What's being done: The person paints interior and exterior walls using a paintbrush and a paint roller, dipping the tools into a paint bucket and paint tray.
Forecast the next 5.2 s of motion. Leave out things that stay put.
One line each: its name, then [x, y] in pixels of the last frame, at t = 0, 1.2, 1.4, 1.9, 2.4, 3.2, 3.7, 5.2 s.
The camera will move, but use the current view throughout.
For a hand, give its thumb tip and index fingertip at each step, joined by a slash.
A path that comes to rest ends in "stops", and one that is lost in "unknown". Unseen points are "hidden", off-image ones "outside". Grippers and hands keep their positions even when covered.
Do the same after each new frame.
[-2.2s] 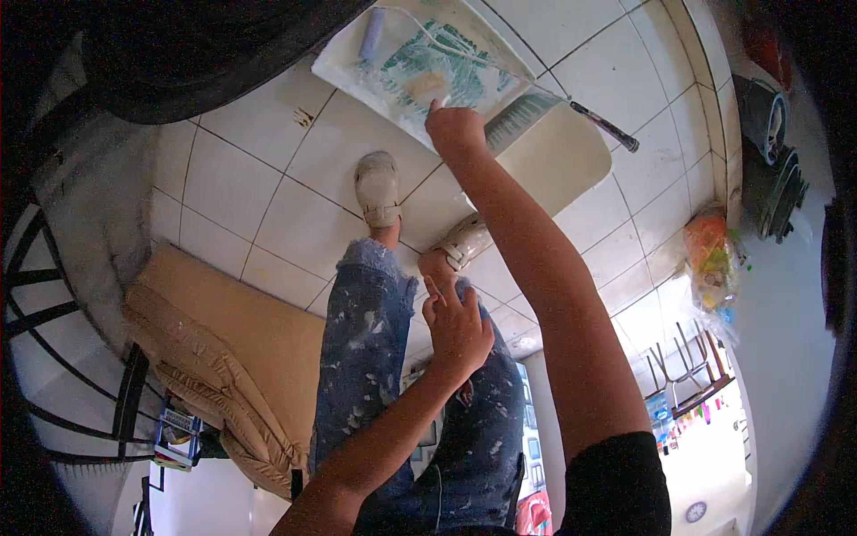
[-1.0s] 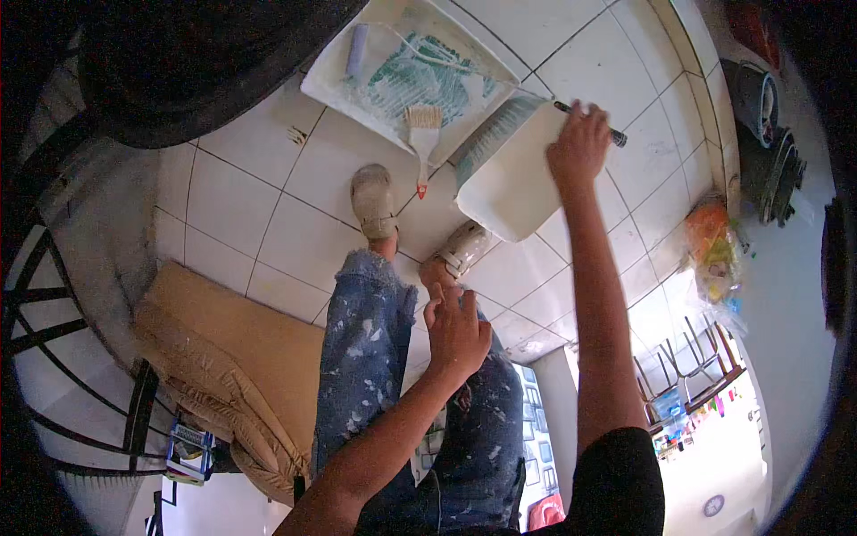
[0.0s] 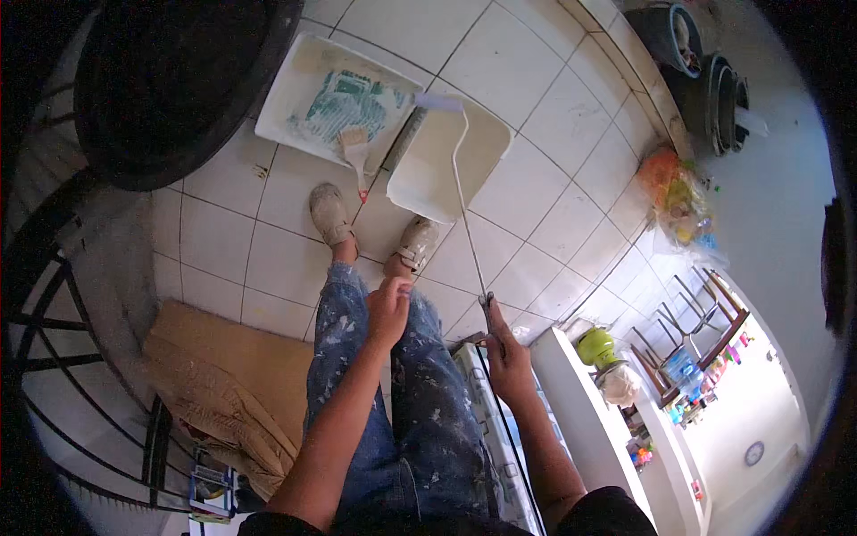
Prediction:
long-handled paint roller: [462, 204] [462, 210] [473, 194] [502, 199] [489, 198] [514, 208] [464, 172] [405, 143]
left hand: [403, 296]/[405, 283] [364, 346]/[355, 326] [362, 343]/[354, 324] [359, 341]/[351, 322] stops
right hand: [487, 338]/[491, 300] [500, 294]/[490, 260] [525, 271]/[523, 235] [556, 255]/[544, 226] [536, 255]/[528, 225] [581, 284]/[573, 255] [553, 261]/[539, 225] [466, 211]/[443, 167]

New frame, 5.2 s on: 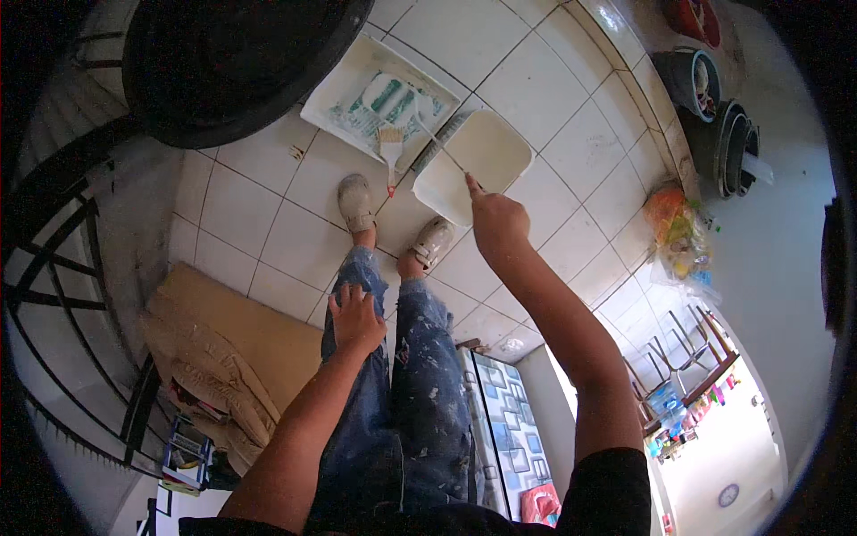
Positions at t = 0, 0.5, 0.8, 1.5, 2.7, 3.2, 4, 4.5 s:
long-handled paint roller: [443, 147] [433, 146] [434, 147] [427, 137] [443, 212] [594, 247] hidden hidden
left hand: [375, 316]/[368, 296] [376, 313]/[367, 298] [377, 313]/[369, 296] [380, 314]/[371, 298] [368, 299]/[366, 284] [252, 272]/[248, 258] [135, 241]/[140, 227] [169, 29]/[183, 15]
right hand: [489, 214]/[474, 173] [468, 223]/[462, 176] [472, 215]/[460, 172] [466, 203]/[455, 170] [488, 310]/[497, 319] [441, 476]/[466, 476] outside unknown

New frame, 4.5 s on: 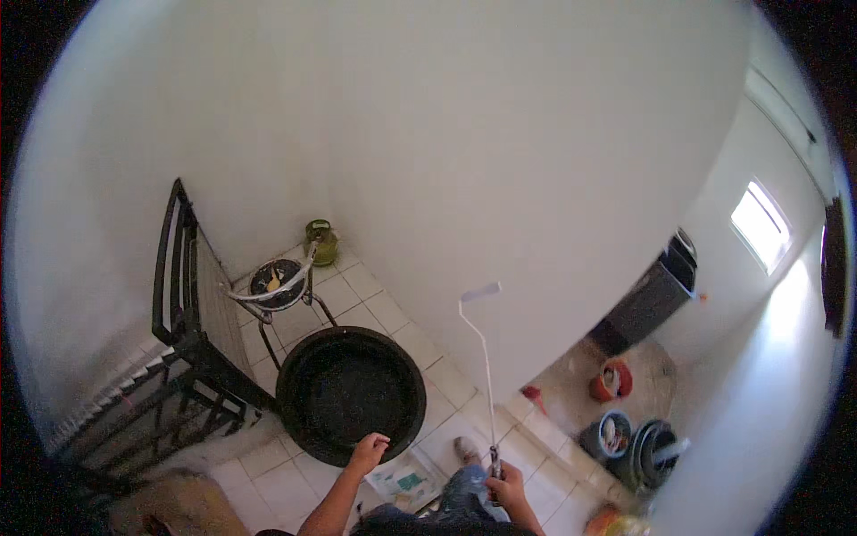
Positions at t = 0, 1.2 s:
long-handled paint roller: [489, 382] [388, 230]
left hand: [384, 441]/[386, 438] [373, 372]/[375, 370]
right hand: [488, 479]/[491, 476] [424, 262]/[429, 272]

